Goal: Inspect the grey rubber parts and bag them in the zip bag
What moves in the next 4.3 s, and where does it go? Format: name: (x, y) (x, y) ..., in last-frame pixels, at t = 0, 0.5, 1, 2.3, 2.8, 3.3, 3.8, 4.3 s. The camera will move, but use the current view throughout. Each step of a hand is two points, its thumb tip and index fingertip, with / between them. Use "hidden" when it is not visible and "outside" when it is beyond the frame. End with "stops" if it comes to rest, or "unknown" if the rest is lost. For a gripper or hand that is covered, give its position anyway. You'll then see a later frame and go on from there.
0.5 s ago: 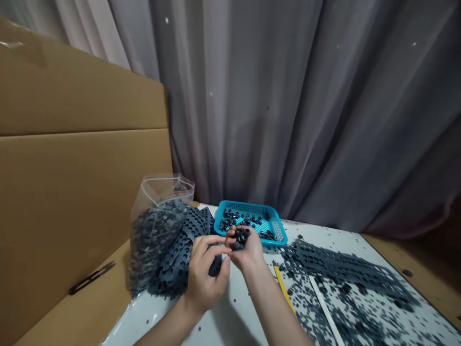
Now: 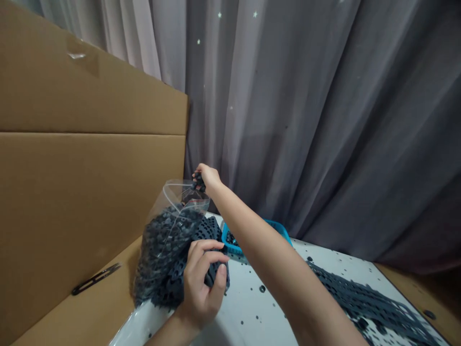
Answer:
handful of grey rubber parts: hidden hidden (252, 242) (272, 225) (263, 239) (256, 228) (273, 236) (278, 241)
left hand: (220, 265)/(227, 262) (227, 267)/(233, 268) (263, 333)/(271, 343) (258, 279)/(261, 279) (261, 222)/(263, 221) (248, 214)/(252, 212) (260, 221)/(264, 216) (261, 223)/(265, 212)
right hand: (197, 160)/(193, 167) (217, 168)/(216, 170) (251, 239)/(250, 234) (265, 223)/(265, 220) (262, 242)/(256, 239) (263, 225)/(258, 222) (289, 229)/(285, 221) (297, 236)/(297, 230)

